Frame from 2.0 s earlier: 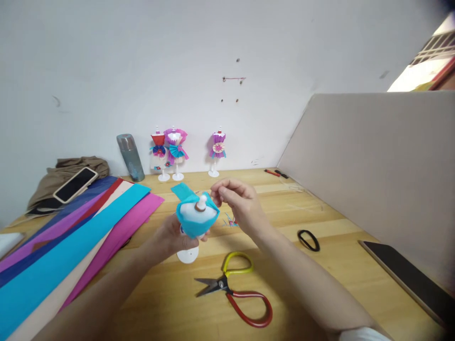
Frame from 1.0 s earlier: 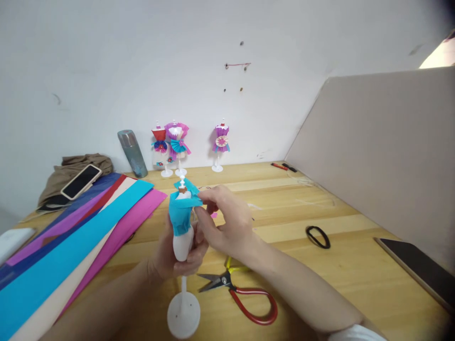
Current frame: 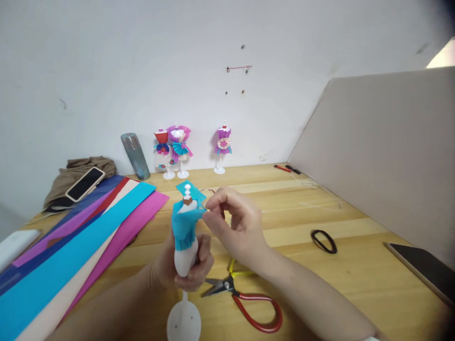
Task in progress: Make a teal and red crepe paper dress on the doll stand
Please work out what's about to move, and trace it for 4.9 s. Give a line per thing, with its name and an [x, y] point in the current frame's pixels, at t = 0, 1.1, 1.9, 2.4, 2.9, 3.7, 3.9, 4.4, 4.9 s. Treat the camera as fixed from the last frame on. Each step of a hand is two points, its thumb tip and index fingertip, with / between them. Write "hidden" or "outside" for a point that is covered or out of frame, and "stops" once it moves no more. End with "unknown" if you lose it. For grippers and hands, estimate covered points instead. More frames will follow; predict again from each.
white doll stand with teal paper bodice: [185, 248] [183, 253] hidden hidden [190, 213] [185, 220] stops
left hand: [191, 226]/[201, 259] [193, 236]/[195, 269] unknown
right hand: [204, 210]/[207, 214] [203, 216]/[199, 214] [218, 212]/[211, 216] [198, 215]/[196, 214] [190, 216]/[189, 210] [184, 226]/[184, 220] [183, 227]/[180, 219] [181, 227]/[184, 218] [181, 229]/[182, 221]

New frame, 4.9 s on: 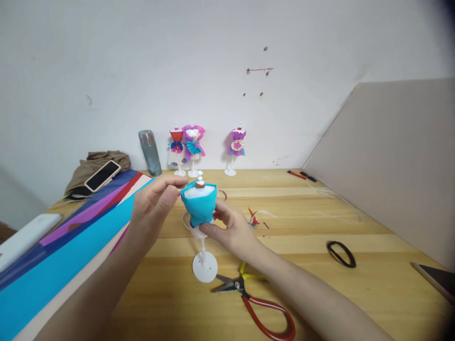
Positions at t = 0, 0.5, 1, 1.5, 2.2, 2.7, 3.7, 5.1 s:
white doll stand with teal paper bodice: [200, 217] [200, 216] [199, 217] [201, 216] [208, 205] [207, 204] [199, 228] [197, 231]
left hand: [177, 183]/[187, 183] [187, 182]/[194, 187] [194, 187]/[190, 197] [199, 184]/[200, 180] [200, 219]/[204, 214] [210, 222]/[210, 232] [193, 224]/[190, 226] [193, 232]/[189, 233]
right hand: [197, 225]/[197, 217] [199, 224]/[200, 219] [200, 225]/[197, 218] [206, 220]/[197, 211] [204, 210]/[204, 205] [205, 213]/[205, 207] [194, 220]/[203, 224] [193, 223]/[201, 231]

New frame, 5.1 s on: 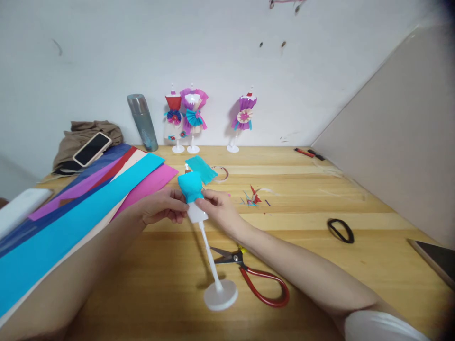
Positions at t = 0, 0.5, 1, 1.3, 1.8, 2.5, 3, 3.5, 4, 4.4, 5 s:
white doll stand with teal paper bodice: [196, 207] [196, 206] [196, 207] [197, 206] [196, 208] [197, 206] [200, 199] [198, 205] stops
left hand: [191, 209]/[188, 210] [192, 210]/[188, 209] [192, 209]/[188, 208] [192, 208]/[188, 207] [190, 209]/[188, 209] [190, 211]/[190, 210] [194, 198]/[192, 198] [188, 202]/[183, 206] [183, 202]/[181, 202] stops
right hand: [192, 200]/[200, 208] [192, 199]/[200, 207] [193, 199]/[202, 207] [194, 197]/[201, 206] [193, 201]/[201, 210] [197, 197]/[201, 206] [200, 190]/[210, 201] [195, 196]/[204, 206] [196, 195]/[204, 204] [198, 196]/[200, 203] [199, 197]/[199, 202]

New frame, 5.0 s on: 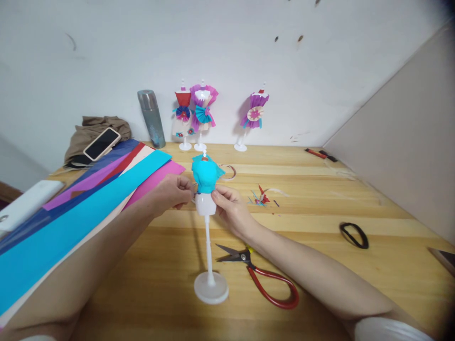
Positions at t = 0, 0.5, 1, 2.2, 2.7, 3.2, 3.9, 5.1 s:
white doll stand with teal paper bodice: [206, 201] [223, 183] [205, 200] [203, 206] stops
left hand: [192, 199]/[187, 198] [199, 193]/[191, 194] [203, 195]/[196, 198] [204, 187]/[191, 202] [204, 190]/[184, 199] [193, 181]/[180, 194] unknown
right hand: [210, 193]/[208, 198] [229, 173]/[225, 183] [205, 189]/[209, 186] [209, 194]/[208, 192] [223, 185]/[226, 197] [258, 191]/[253, 196] [250, 180]/[258, 190] [261, 159]/[256, 162]

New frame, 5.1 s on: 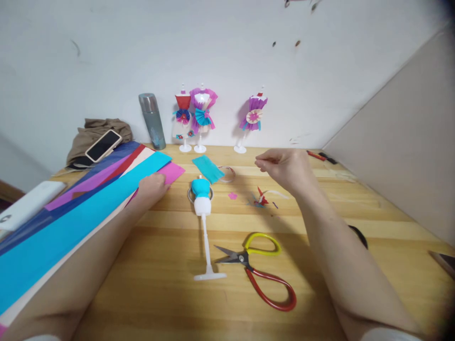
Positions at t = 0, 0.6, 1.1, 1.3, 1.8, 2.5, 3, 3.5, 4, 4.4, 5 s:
bunch of teal and multicolored crepe paper sheets: [100, 202] [100, 202] [100, 202] [100, 202] [100, 202] [89, 208] [77, 209] [80, 210] [84, 207] stops
left hand: [168, 183]/[163, 183] [168, 182]/[163, 184] [162, 171]/[154, 179] [164, 175]/[157, 180] [163, 182]/[159, 183] [153, 176]/[148, 176] [134, 159]/[136, 168] [134, 166]/[136, 161] [132, 162]/[137, 155] [135, 166]/[141, 167] [148, 174]/[141, 176]
right hand: [259, 161]/[255, 164] [276, 181]/[270, 186] [271, 181]/[267, 182] [270, 180]/[267, 185] [269, 180]/[255, 180] [250, 178]/[258, 188] [248, 180]/[250, 189] [248, 181]/[251, 191] [248, 183]/[251, 192] [201, 226]/[221, 235] [199, 233]/[213, 241]

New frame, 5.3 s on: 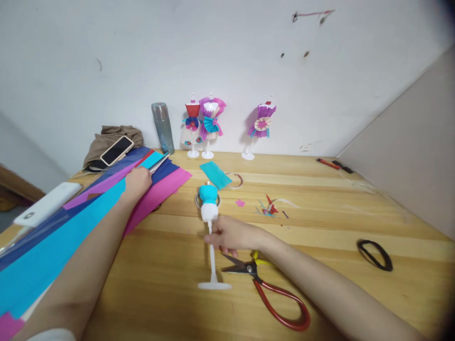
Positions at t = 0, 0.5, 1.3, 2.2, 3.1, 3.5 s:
bunch of teal and multicolored crepe paper sheets: [99, 207] [99, 206] [95, 208] [104, 208] [90, 207] [88, 206]
left hand: [149, 172]/[145, 175] [157, 175]/[150, 181] [142, 178]/[135, 174] [167, 188]/[156, 185] [132, 172]/[133, 172] [129, 169]/[129, 161]

